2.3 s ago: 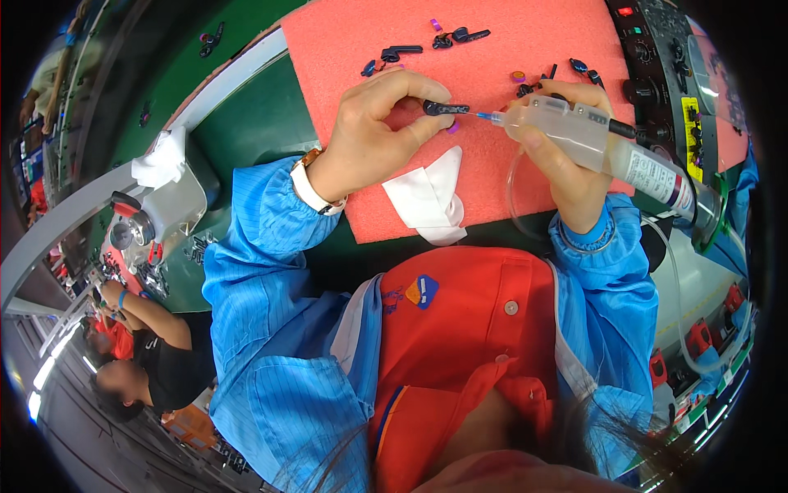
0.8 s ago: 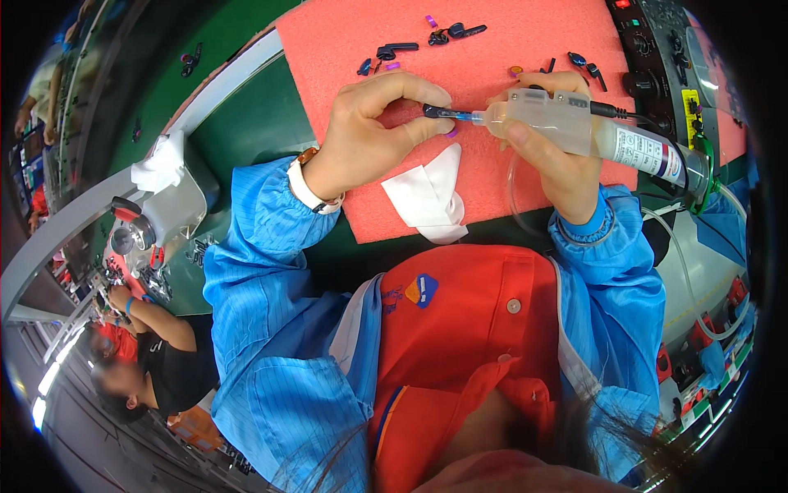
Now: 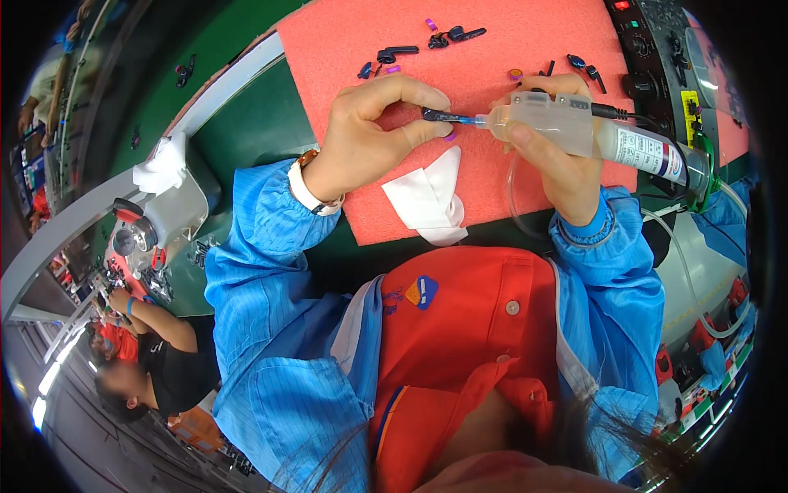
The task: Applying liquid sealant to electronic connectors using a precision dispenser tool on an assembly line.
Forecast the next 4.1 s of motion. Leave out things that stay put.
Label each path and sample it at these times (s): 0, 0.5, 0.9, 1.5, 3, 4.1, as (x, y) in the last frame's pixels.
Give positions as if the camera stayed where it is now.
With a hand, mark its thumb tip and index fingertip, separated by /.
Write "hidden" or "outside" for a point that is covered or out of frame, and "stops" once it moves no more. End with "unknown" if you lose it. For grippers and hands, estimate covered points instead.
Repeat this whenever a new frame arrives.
sealant dispenser syringe with blue tip: (595, 137) (601, 141) (605, 144) (570, 155) (589, 155) (576, 168)
white wiping cloth: (427, 197) (427, 197) (427, 197) (427, 197) (132, 209) (463, 104)
black earbud assembly: (442, 116) (442, 120) (446, 119) (455, 119) hidden (476, 139)
right hand: (509, 130)/(527, 84) (512, 136)/(513, 112) (519, 137)/(517, 123) (492, 130)/(510, 64) (506, 103)/(532, 59) (492, 127)/(512, 71)

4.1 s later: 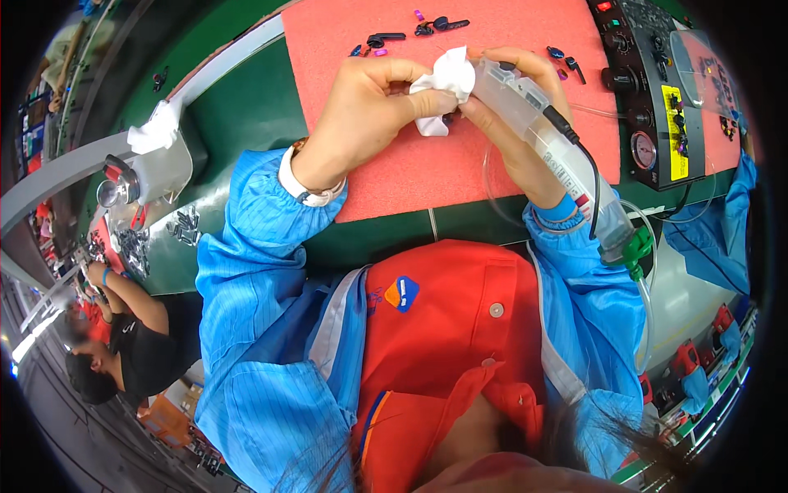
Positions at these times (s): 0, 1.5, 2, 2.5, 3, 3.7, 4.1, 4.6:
sealant dispenser syringe with blue tip: (552, 145) (545, 147) (547, 136) (554, 128) (562, 119) (547, 136) (541, 131) (554, 122)
white wiping cloth: (443, 84) (432, 123) (418, 128) (433, 133) (372, 154) (413, 133) (421, 132) (420, 113)
black earbud assembly: (453, 115) hidden (448, 135) (449, 124) (449, 113) (441, 131) (446, 144) (450, 129)
left hand: (450, 100)/(451, 96) (449, 110)/(445, 106) (441, 108)/(444, 96) (442, 117)/(441, 96) (370, 125)/(381, 125) (433, 116)/(438, 106) (444, 120)/(443, 107) (428, 97)/(423, 81)

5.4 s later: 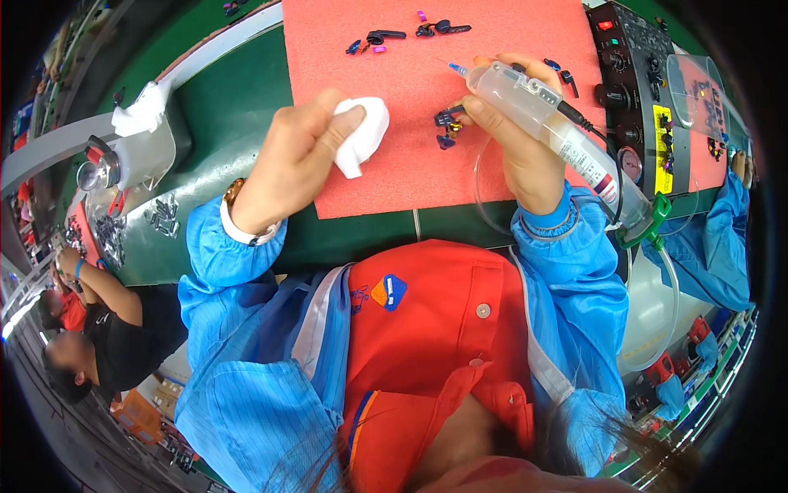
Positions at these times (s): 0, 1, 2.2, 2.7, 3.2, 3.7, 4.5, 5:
sealant dispenser syringe with blue tip: (558, 131) (558, 137) (550, 142) (537, 140) (544, 136) (553, 129) (553, 131) (578, 132)
white wiping cloth: (361, 132) (136, 131) (401, 115) (417, 133) (423, 135) (438, 124) (373, 192) (373, 192)
black earbud assembly: (448, 122) (464, 119) (444, 128) (443, 139) (452, 143) (465, 137) (456, 120) outside
left hand: (354, 114)/(364, 115) (140, 127)/(121, 112) (396, 99)/(401, 82) (431, 121)/(431, 114) (440, 126)/(434, 114) (450, 114)/(441, 103) (463, 144)/(445, 112) (189, 8)/(181, 5)
right hand: (473, 106)/(504, 58) (490, 107)/(516, 62) (468, 110)/(496, 65) (459, 122)/(481, 71) (462, 117)/(487, 68) (474, 105)/(499, 60) (478, 103)/(508, 59) (507, 86)/(536, 52)

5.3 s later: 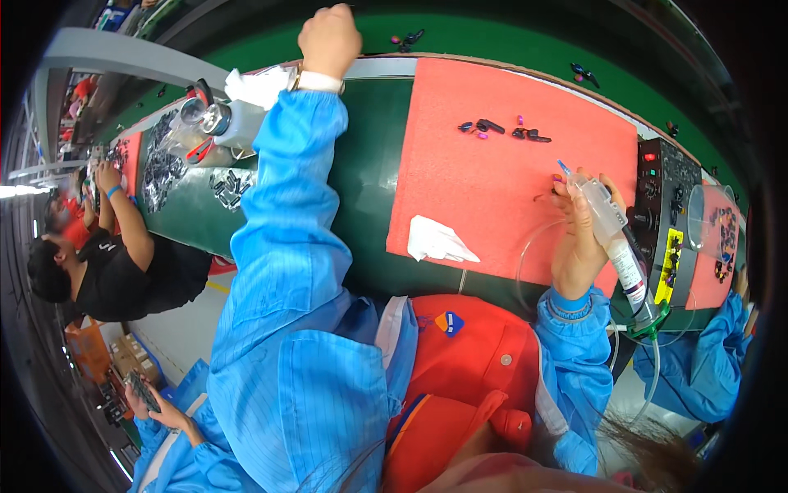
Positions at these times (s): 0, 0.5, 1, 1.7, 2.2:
sealant dispenser syringe with blue tip: (617, 244) (618, 242) (605, 239) (589, 237) (585, 235)
black earbud assembly: (406, 41) (398, 36) (486, 181) (485, 184) (480, 184)
left hand: (342, 26)/(345, 18) (405, 40)/(398, 31) (491, 198)/(502, 177) stops
right hand: (578, 194)/(601, 175) (589, 201)/(602, 178) (564, 211)/(585, 187) (533, 213)/(563, 188) (535, 209)/(558, 180)

